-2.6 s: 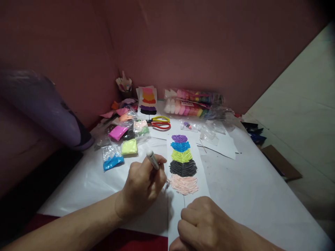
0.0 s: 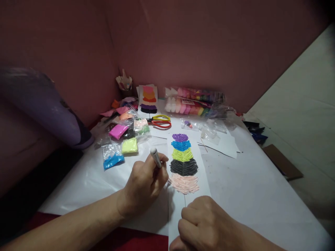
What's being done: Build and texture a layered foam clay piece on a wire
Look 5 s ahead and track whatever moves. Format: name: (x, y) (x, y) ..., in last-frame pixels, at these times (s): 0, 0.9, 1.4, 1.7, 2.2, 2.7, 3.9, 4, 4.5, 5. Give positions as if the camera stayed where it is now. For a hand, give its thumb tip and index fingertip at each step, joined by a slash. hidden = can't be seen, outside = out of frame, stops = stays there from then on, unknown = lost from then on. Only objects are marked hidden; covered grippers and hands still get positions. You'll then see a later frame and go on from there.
small metal fork with a white ribbed handle: (160, 166) (161, 169) (154, 186) (176, 214) (218, 212) (196, 218) (224, 171) (224, 171) (225, 173) (234, 167)
left hand: (162, 166)/(169, 162) (163, 167)/(170, 163) (163, 186)/(169, 185) (198, 241)/(197, 239) (166, 170)/(171, 172) (168, 175)/(172, 179) (175, 183)/(173, 185) (176, 187)/(175, 189) (174, 186)/(177, 193) (175, 185)/(177, 192)
right hand: (168, 238)/(193, 242) (168, 238)/(193, 241) (187, 232)/(196, 231) (188, 221)/(180, 208) (207, 220)/(199, 229) (194, 234)/(188, 240) (218, 171)/(209, 183) (218, 170)/(210, 183) (216, 173)/(208, 185) (225, 166)/(215, 176)

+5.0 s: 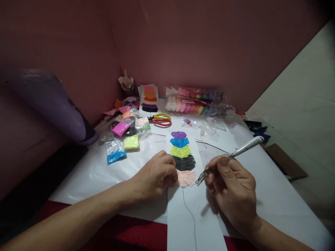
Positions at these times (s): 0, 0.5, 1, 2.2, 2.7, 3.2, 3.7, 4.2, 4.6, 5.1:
small metal fork with a white ribbed handle: (228, 158) (227, 162) (219, 170) (213, 173) (214, 173) (207, 174) (184, 191) (157, 160) stops
left hand: (174, 178)/(176, 184) (171, 178)/(175, 182) (174, 167)/(172, 174) (170, 178)/(175, 182) (171, 177)/(176, 182) (175, 166)/(172, 174) (186, 180)/(185, 186) (162, 148)/(158, 159) (164, 151)/(160, 160) (164, 152)/(160, 161)
right hand: (219, 157)/(211, 167) (215, 163)/(208, 171) (208, 177)/(200, 190) (203, 179)/(198, 192) (204, 178)/(198, 191) (200, 181)/(195, 196) (184, 196)/(193, 215) (190, 169)/(186, 187) (189, 168)/(187, 187) (187, 168)/(185, 187)

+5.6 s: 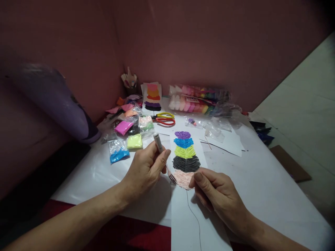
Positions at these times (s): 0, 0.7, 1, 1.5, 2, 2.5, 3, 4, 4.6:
small metal fork with a white ribbed handle: (164, 159) (163, 157) (161, 155) (161, 156) (162, 157) (162, 157) (163, 158) (187, 209) (231, 171)
left hand: (169, 151)/(165, 161) (167, 150)/(163, 159) (167, 150)/(163, 158) (165, 149)/(162, 158) (167, 152)/(164, 160) (167, 153)/(164, 160) (169, 153)/(166, 162) (206, 223)/(212, 210) (197, 211)/(186, 208)
right hand: (193, 172)/(192, 191) (192, 172)/(192, 191) (193, 172)/(193, 191) (193, 172)/(193, 191) (193, 172)/(192, 192) (194, 173)/(193, 191) (193, 173)/(192, 191) (198, 188)/(190, 182) (208, 174)/(210, 179)

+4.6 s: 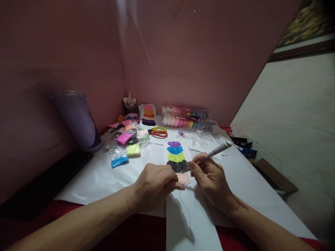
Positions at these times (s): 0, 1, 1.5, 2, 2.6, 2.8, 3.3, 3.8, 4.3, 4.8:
small metal fork with a white ribbed handle: (204, 158) (209, 168) (221, 157) (208, 155) (200, 159) (203, 158) (208, 155) (213, 154) (209, 156) (208, 158)
left hand: (182, 183)/(175, 185) (181, 170)/(175, 177) (176, 163)/(170, 174) (177, 167)/(173, 173) (177, 167)/(172, 173) (175, 167)/(177, 172) (182, 177)/(184, 182) (185, 176)/(182, 181) (177, 166)/(180, 173) (177, 169)/(182, 173)
right hand: (190, 162)/(192, 167) (191, 168)/(190, 172) (201, 154)/(203, 159) (198, 151)/(202, 158) (191, 154)/(198, 162) (192, 153)/(199, 161) (197, 150)/(199, 159) (202, 148)/(200, 155) (193, 157)/(196, 159) (192, 161)/(194, 162)

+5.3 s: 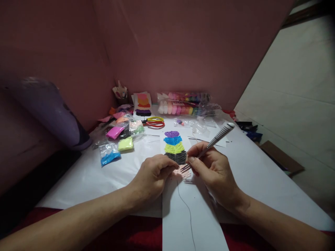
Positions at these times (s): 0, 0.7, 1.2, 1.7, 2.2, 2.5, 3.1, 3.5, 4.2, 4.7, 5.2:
small metal fork with a white ribbed handle: (206, 150) (200, 153) (196, 153) (202, 157) (212, 154) (211, 155) (209, 156) (204, 161) (201, 161) (204, 161) (205, 161)
left hand: (174, 166)/(180, 169) (170, 163)/(176, 167) (167, 172)/(170, 174) (168, 160)/(165, 171) (172, 171)/(182, 175) (173, 177)/(183, 180) (172, 175)/(181, 180) (167, 161)/(168, 168) (167, 162)/(168, 170) stops
right hand: (189, 156)/(190, 156) (187, 161)/(188, 161) (182, 159)/(187, 157) (185, 160)/(191, 161) (195, 156)/(198, 157) (193, 157)/(195, 159) (191, 158)/(195, 159) (186, 161)/(192, 165) (183, 164)/(190, 168) (186, 163)/(193, 167) (185, 163)/(192, 167)

